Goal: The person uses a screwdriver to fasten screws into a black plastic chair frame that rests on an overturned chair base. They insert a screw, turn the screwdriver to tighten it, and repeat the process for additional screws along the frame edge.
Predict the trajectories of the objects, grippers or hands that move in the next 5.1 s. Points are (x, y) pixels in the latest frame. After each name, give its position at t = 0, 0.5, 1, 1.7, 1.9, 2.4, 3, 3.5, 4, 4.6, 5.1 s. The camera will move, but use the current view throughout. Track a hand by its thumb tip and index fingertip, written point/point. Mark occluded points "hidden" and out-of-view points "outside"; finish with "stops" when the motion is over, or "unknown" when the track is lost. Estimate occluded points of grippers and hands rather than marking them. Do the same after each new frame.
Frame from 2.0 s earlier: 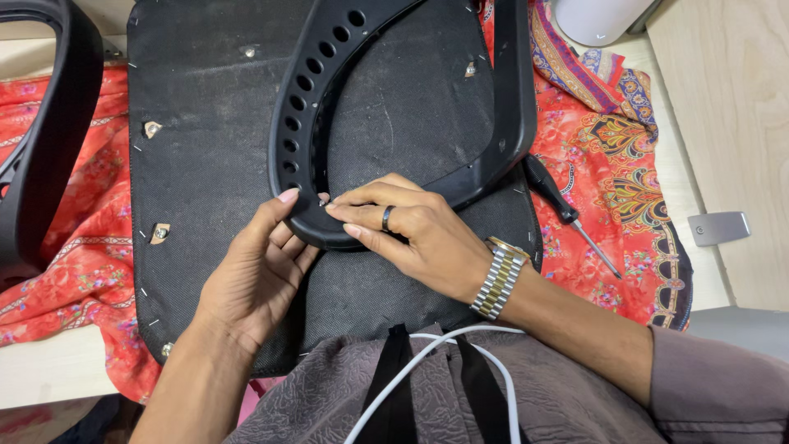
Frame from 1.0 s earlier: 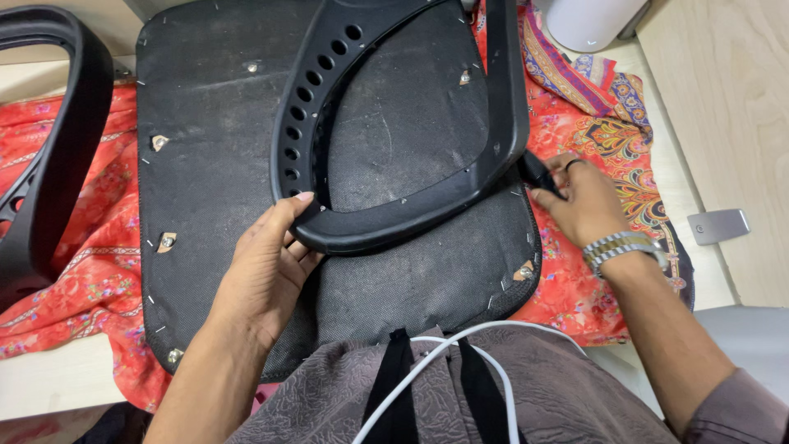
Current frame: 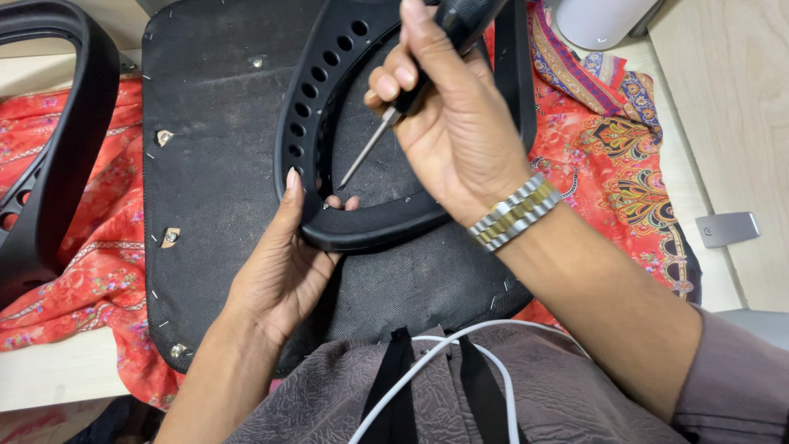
black-handled screwdriver: (419, 80) (400, 88) (402, 89) (405, 86) (407, 88) (422, 88) (418, 94) (417, 97) (418, 98) (421, 109) (438, 128)
left hand: (291, 179)/(318, 192) (299, 181)/(316, 188) (307, 182)/(317, 188) (313, 182)/(316, 189) (311, 182)/(314, 189) (310, 185)/(315, 189) (306, 183)/(314, 187) (307, 184)/(317, 186) (323, 187)/(318, 189) (322, 190)/(319, 186) (299, 183)/(275, 163)
right hand: (424, 15)/(412, 35) (383, 47)/(380, 64) (375, 56)/(376, 70) (377, 49)/(377, 67) (382, 52)/(385, 64) (404, 51)/(410, 80) (399, 66)/(408, 95) (395, 71)/(407, 95) (403, 83)/(405, 82) (391, 129)/(368, 127) (392, 152)/(387, 147)

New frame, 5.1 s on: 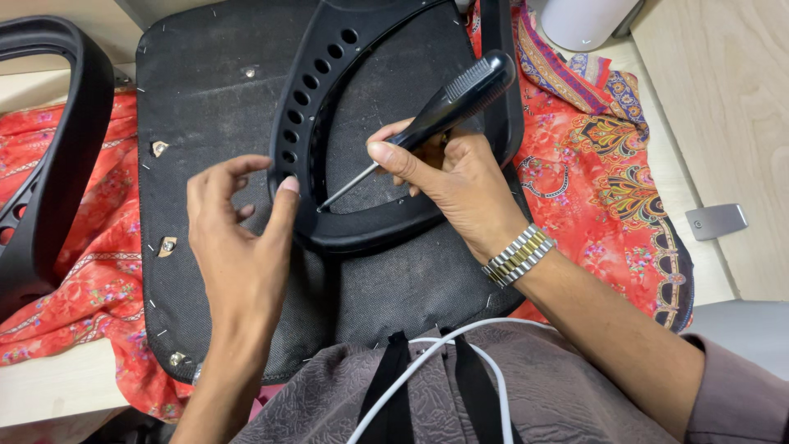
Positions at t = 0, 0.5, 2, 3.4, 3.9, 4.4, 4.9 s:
black-handled screwdriver: (422, 127) (404, 120) (356, 106) (349, 102) (384, 113) (385, 106) (365, 96)
black plastic chair armrest frame: (319, 100) (321, 100) (314, 102) (311, 102) (319, 99) (319, 98) (324, 76)
left hand: (288, 187)/(264, 167) (288, 186)/(292, 167) (338, 199)/(321, 185) (331, 198)/(318, 185) (326, 231)/(282, 151) (336, 196)/(326, 181) (335, 195)/(322, 183)
right hand: (378, 152)/(374, 148) (357, 152)/(364, 151) (322, 158)/(328, 135) (337, 133)/(312, 115) (344, 149)/(364, 142) (341, 138)/(350, 128) (338, 145)/(332, 138)

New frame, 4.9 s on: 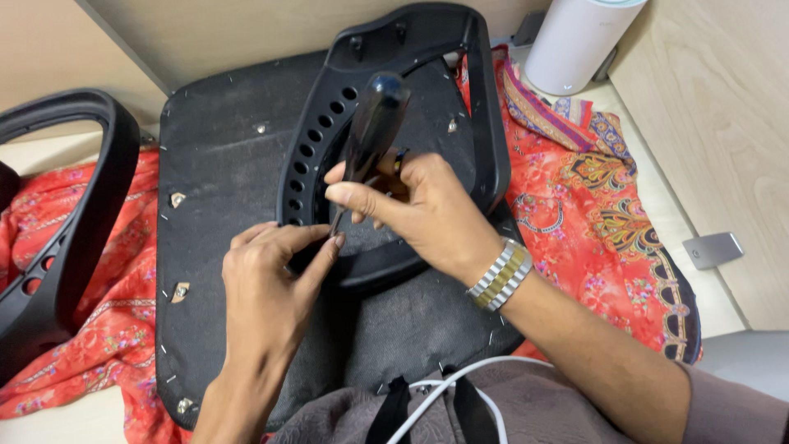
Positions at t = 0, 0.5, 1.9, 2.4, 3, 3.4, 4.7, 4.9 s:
black plastic chair armrest frame: (329, 138) (321, 153) (327, 150) (327, 150) (325, 151) stops
left hand: (340, 240)/(328, 229) (339, 239)/(325, 228) (340, 241)/(329, 228) (339, 242)/(328, 230) (342, 247)/(331, 234) (341, 251)/(328, 237) (316, 254)/(301, 234) (304, 246)/(313, 244)
right hand: (340, 196)/(336, 189) (328, 189)/(312, 173) (339, 198)/(336, 186) (327, 217)/(342, 201) (341, 194)/(353, 183) (321, 200)/(346, 186) (334, 199)/(345, 179) (338, 203)/(358, 187)

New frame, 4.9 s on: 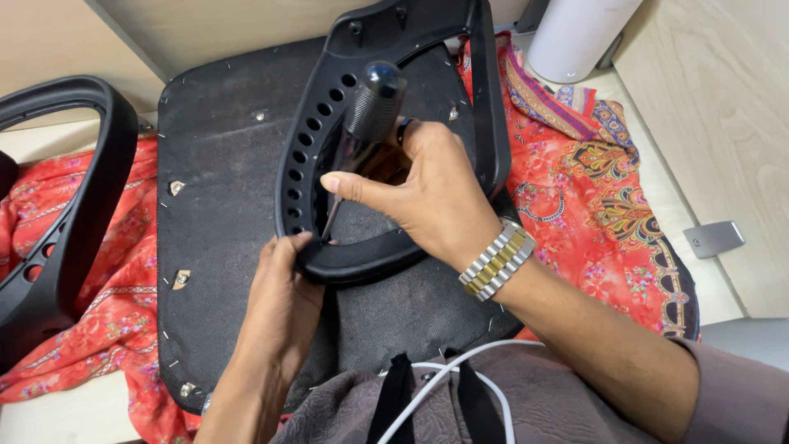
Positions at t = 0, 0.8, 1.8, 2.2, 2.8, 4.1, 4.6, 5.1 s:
black-handled screwdriver: (359, 143) (381, 152) (355, 140) (371, 151) (375, 156) (364, 151) stops
left hand: (301, 232)/(310, 230) (281, 226)/(306, 229) (334, 221)/(327, 199) (268, 212)/(254, 195) (274, 236)/(300, 232) (297, 239)/(304, 245) (295, 238)/(304, 242) (298, 239)/(308, 234)
right hand: (334, 187)/(354, 171) (349, 191)/(350, 171) (325, 187)/(324, 148) (356, 191)/(345, 178) (350, 192)/(342, 178) (328, 175)/(361, 167) (328, 196)/(323, 176) (319, 183)/(342, 185)

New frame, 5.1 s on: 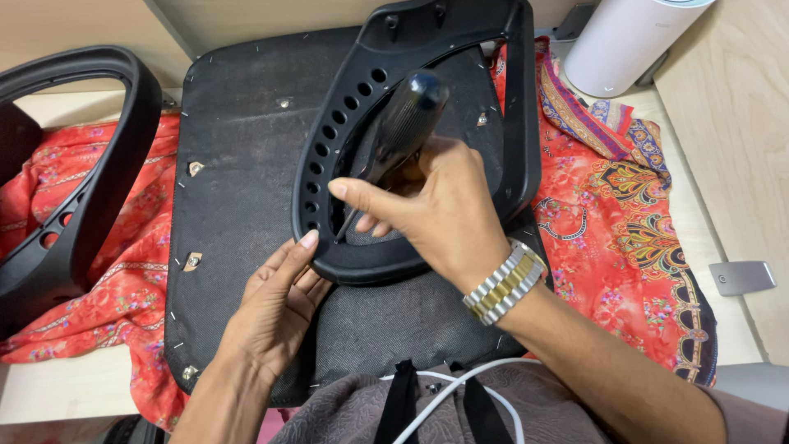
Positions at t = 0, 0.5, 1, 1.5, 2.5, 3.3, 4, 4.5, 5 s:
black-handled screwdriver: (386, 154) (384, 145) (382, 143) (367, 147) (380, 138) (382, 144) (363, 143) (363, 142) (344, 133)
black plastic chair armrest frame: (344, 133) (344, 132) (346, 130) (346, 133) (344, 128) (342, 136) (341, 136) (340, 139) (330, 143)
left hand: (310, 238)/(321, 233) (351, 243)/(339, 217) (345, 240)/(298, 185) (355, 249)/(330, 227) (355, 237)/(283, 198) (349, 242)/(333, 233) stops
right hand: (339, 187)/(362, 190) (334, 183)/(362, 181) (360, 184)/(346, 163) (345, 190)/(340, 172) (336, 167)/(363, 162) (364, 185)/(348, 160) (338, 177)/(340, 166) (338, 174)/(352, 174) (330, 169)/(324, 143)

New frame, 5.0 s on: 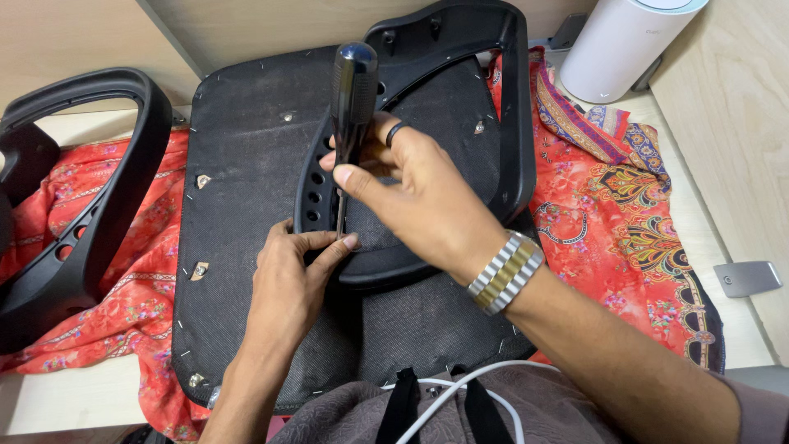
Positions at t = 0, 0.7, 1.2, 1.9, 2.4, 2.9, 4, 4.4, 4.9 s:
black-handled screwdriver: (349, 137) (361, 150) (357, 146) (367, 149) (357, 140) (365, 150) (338, 150) (337, 149) (344, 142)
left hand: (354, 242)/(341, 241) (351, 247)/(344, 243) (352, 245)/(342, 243) (354, 243)/(340, 220) (354, 245)/(345, 243) (350, 243)/(339, 227) (345, 246)/(357, 248) (346, 248)/(353, 246) (345, 236)/(352, 243)
right hand: (335, 170)/(330, 146) (341, 195)/(333, 176) (333, 181)/(334, 166) (338, 173)/(345, 171) (342, 183)/(334, 154) (353, 189)/(341, 159) (326, 184)/(328, 159) (320, 179)/(328, 151) (326, 178)/(334, 147)

